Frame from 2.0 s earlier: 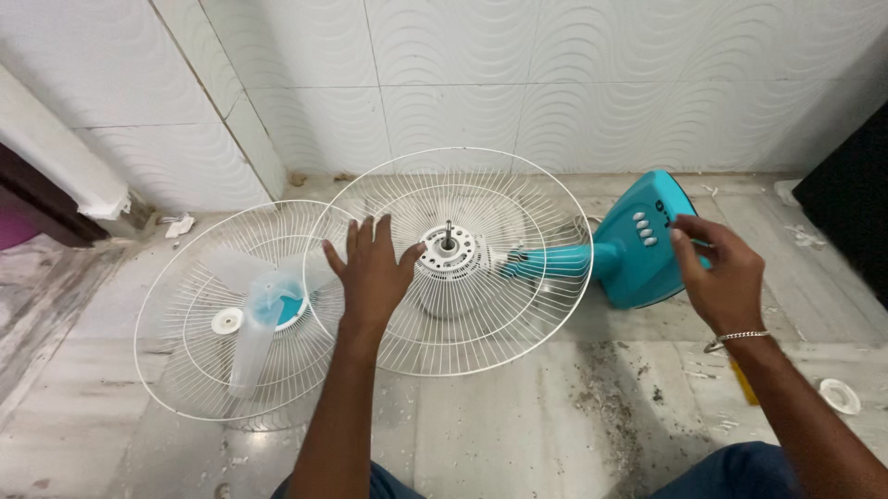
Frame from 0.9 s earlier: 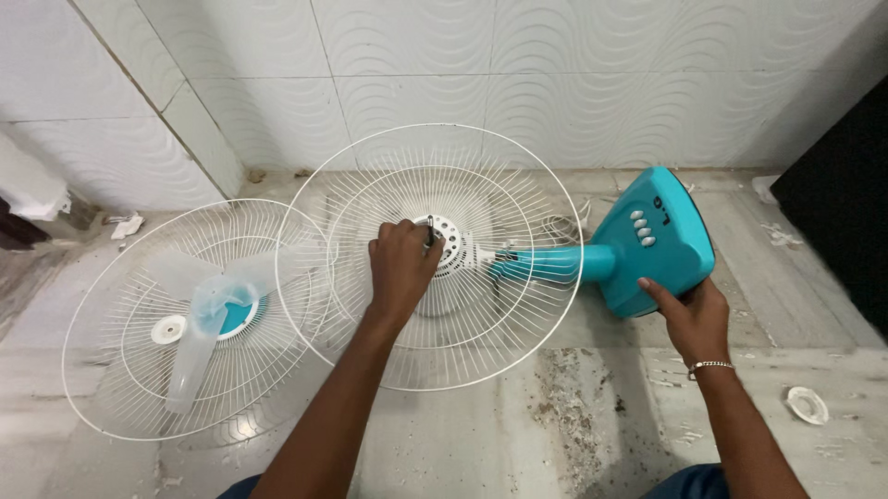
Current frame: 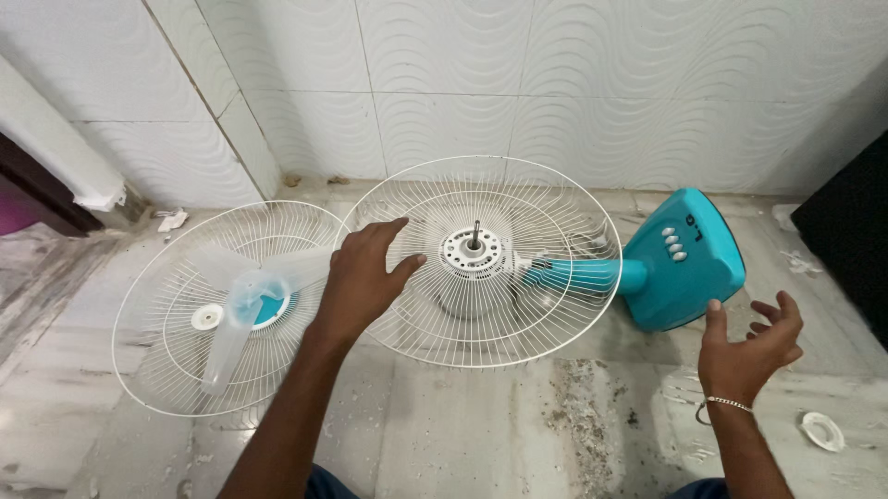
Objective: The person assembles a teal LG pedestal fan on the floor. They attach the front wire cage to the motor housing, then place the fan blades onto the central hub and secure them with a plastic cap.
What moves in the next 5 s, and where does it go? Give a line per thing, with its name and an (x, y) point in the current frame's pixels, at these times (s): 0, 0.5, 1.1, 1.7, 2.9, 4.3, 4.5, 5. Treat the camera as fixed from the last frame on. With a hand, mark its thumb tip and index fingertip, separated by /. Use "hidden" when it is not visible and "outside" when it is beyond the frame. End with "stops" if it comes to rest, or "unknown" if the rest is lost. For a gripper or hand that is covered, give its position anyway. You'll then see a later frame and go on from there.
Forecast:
left hand: (424, 261)/(403, 222) (369, 243)/(308, 238) (372, 243)/(347, 241) (351, 248)/(341, 242) (354, 242)/(335, 238) (357, 234)/(338, 235) (349, 245)/(340, 237) (344, 258)/(339, 245)
right hand: (710, 308)/(779, 298) (634, 277)/(652, 256) (600, 300)/(619, 270) (601, 298)/(615, 270) (597, 309)/(615, 276) (604, 300)/(612, 277) stops

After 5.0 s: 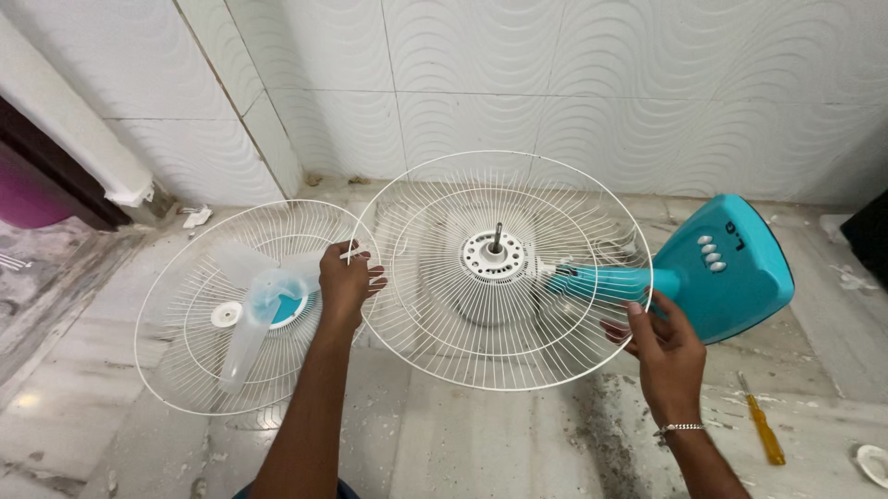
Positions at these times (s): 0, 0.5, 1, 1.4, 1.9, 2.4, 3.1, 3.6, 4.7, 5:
left hand: (360, 259)/(355, 245) (364, 268)/(355, 253) (359, 269)/(350, 254) (357, 276)/(346, 265) (365, 288)/(348, 265) (366, 289)/(353, 256) (371, 285)/(352, 255) (370, 296)/(358, 267) (367, 283)/(356, 254) (370, 284)/(356, 256)
right hand: (634, 309)/(646, 291) (651, 289)/(652, 270) (646, 290)/(643, 272) (646, 289)/(643, 272) (643, 285)/(642, 265) (641, 295)/(644, 279) (639, 292)/(640, 277) (648, 295)/(647, 282) stops

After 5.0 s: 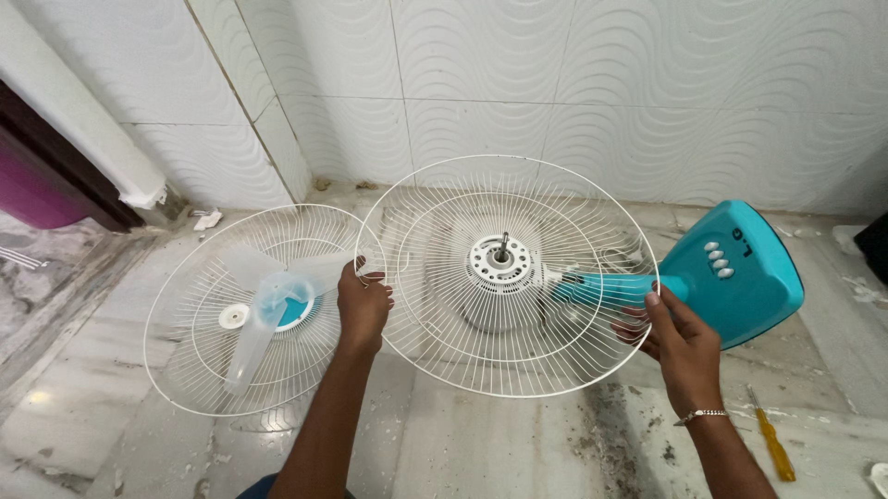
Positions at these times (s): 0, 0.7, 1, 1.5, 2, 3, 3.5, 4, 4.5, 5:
left hand: (376, 289)/(363, 260) (377, 261)/(359, 245) (373, 254)/(358, 239) (379, 271)/(359, 259) (370, 279)/(361, 247) (373, 265)/(360, 236) (371, 273)/(374, 254) (369, 266)/(363, 230) (372, 278)/(362, 244) (380, 295)/(368, 261)
right hand: (653, 299)/(652, 285) (645, 316)/(650, 302) (635, 326)/(646, 316) (625, 330)/(642, 321) (620, 334)/(637, 328) (641, 309)/(648, 293) (640, 312)/(649, 297) (631, 317)/(640, 308) (645, 308)/(643, 295) (654, 299)/(642, 296)

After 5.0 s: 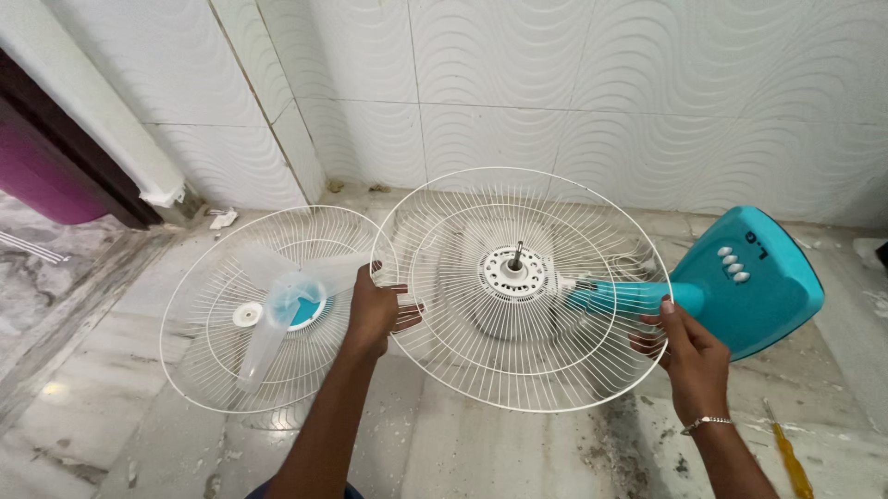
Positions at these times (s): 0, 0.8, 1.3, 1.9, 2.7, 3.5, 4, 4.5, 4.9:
left hand: (391, 297)/(380, 263) (389, 293)/(375, 262) (477, 278)/(469, 246) (522, 331)/(504, 280) (520, 313)/(495, 266) (479, 276)/(491, 248) (494, 304)/(487, 267) (493, 310)/(491, 276) (488, 304)/(480, 272)
right hand: (669, 308)/(656, 305) (664, 315)/(647, 309) (665, 312)/(656, 310) (695, 315)/(688, 306) (726, 336)/(731, 322) (774, 372)/(781, 367) (758, 390)/(757, 386) (826, 411)/(836, 403) (824, 437)/(866, 441)

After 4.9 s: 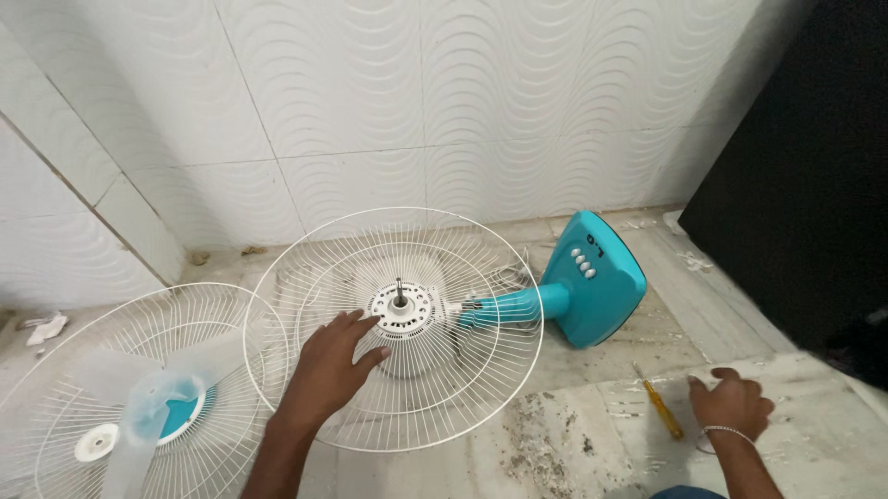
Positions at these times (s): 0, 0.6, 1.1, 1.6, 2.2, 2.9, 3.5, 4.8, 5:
white plastic ring nut: (738, 400) (722, 384) (699, 314) (514, 256) (415, 327) (365, 286) (382, 296) (392, 301) (391, 302)
left hand: (388, 351)/(374, 320) (375, 337)/(359, 309) (373, 317)/(357, 281) (418, 318)/(400, 269) (486, 366)/(463, 302) (399, 300)/(365, 268) (414, 322)/(385, 294) (390, 319)/(399, 291) (384, 315)/(388, 268)
right hand: (691, 382)/(717, 375) (718, 387)/(724, 350) (704, 318)/(727, 295) (575, 262)/(585, 240) (495, 330)/(494, 309) (541, 308)/(551, 282) (513, 329)/(525, 293) stops

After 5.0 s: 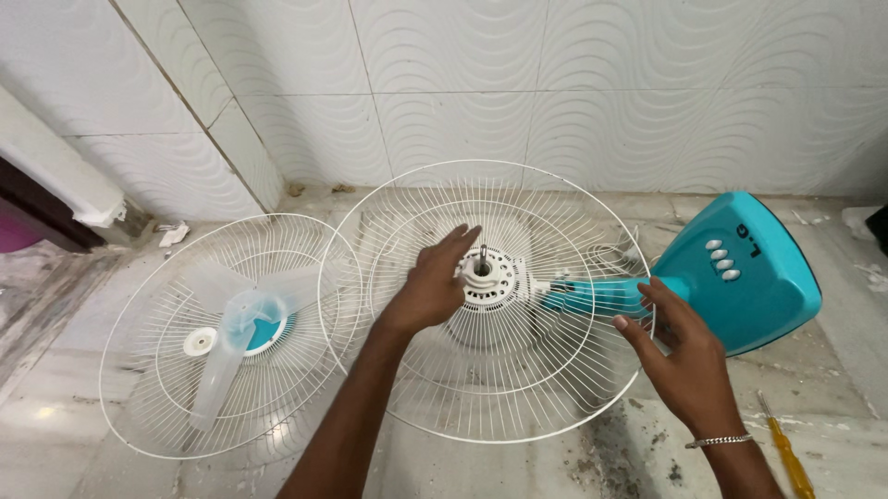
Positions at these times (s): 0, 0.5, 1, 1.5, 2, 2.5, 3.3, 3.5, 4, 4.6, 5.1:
left hand: (467, 278)/(480, 228) (510, 292)/(464, 271) (474, 291)/(480, 253) (463, 271)/(450, 246) (523, 283)/(483, 268) (502, 289)/(475, 260) (514, 280)/(468, 256) (518, 286)/(480, 266) (477, 289)/(491, 250) (517, 288)/(469, 269) (487, 286)/(486, 259)
right hand: (618, 322)/(642, 284) (616, 324)/(638, 286) (616, 323)/(639, 288) (621, 325)/(641, 289) (623, 321)/(640, 288) (637, 317)/(653, 282) (641, 313)/(655, 284) stops

